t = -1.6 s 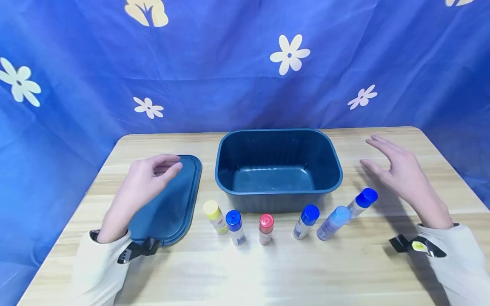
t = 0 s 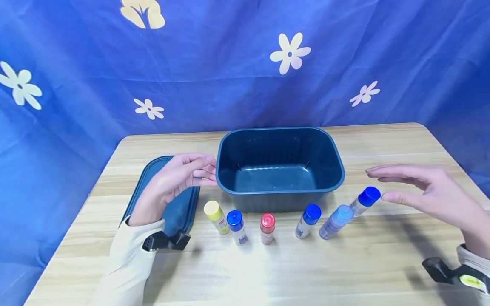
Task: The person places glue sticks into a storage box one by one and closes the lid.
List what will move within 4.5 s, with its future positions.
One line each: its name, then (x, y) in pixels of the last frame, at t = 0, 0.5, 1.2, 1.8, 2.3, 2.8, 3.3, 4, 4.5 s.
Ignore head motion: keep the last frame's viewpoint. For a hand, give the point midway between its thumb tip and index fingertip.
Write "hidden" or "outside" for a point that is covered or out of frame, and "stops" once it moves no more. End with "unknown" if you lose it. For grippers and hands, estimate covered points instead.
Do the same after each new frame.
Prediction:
clear glue stick with dark blue cap: (364, 201) (364, 201) (363, 202) (365, 195) (365, 190) (366, 187) (372, 177) (372, 166) (372, 159)
right hand: (367, 185) (353, 198) (355, 198) (360, 189) (361, 182) (365, 176) (371, 164) (374, 152) (372, 142)

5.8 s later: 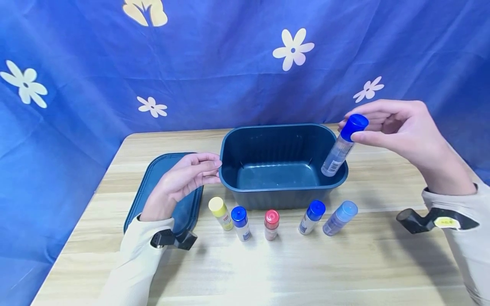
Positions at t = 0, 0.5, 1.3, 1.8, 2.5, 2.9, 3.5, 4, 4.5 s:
clear glue stick with dark blue cap: (344, 145) (335, 145) (322, 147) (314, 151) (310, 152) (307, 154) (305, 156) stops
right hand: (341, 126) (331, 126) (315, 133) (307, 137) (302, 139) (299, 140) (295, 143) (292, 145) (289, 147)

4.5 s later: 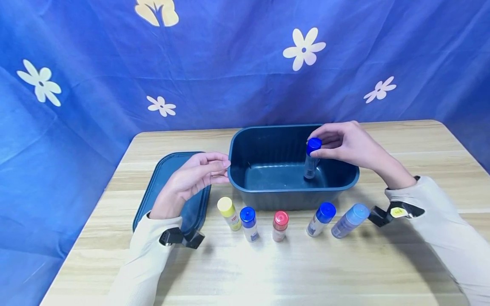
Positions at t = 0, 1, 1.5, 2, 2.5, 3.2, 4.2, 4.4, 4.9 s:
right hand: (299, 148) (299, 150) (299, 148) (299, 148) (298, 145) (332, 147) (362, 187) (359, 194) (348, 213)

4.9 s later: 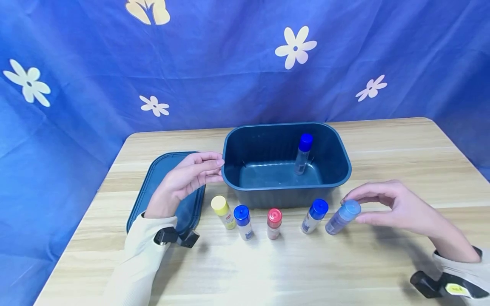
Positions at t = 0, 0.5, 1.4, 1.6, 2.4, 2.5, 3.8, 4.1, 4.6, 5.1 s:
translucent light blue glue stick: (343, 218) (343, 218) (343, 215) (344, 213) (358, 196) (358, 194) (338, 148) (332, 148) (324, 151) (316, 155)
right hand: (341, 209) (334, 214) (337, 211) (339, 209) (353, 186) (353, 183) (334, 127) (327, 129) (318, 133) (307, 139)

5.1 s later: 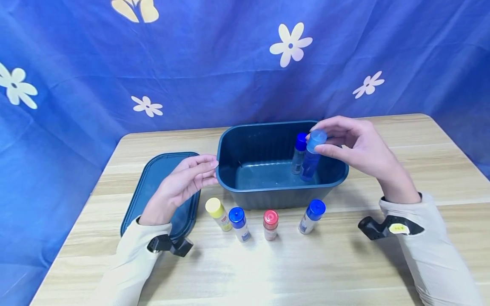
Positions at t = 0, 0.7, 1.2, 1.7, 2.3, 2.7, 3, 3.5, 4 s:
translucent light blue glue stick: (313, 156) (307, 157) (306, 162) (308, 167) (304, 167) stops
right hand: (304, 139) (296, 143) (295, 147) (295, 152) (293, 153) (293, 153) (292, 153) (299, 149) (312, 178)

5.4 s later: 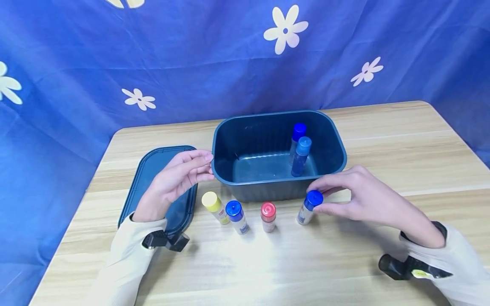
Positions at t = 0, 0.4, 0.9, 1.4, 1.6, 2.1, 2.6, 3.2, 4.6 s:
white glue stick with blue cap: (309, 207) (310, 209) (312, 208) (318, 198) (318, 195) (319, 187) (319, 181) (320, 170) (326, 151)
right hand: (300, 202) (301, 202) (305, 202) (314, 191) (315, 187) (317, 177) (317, 169) (319, 156) (327, 136)

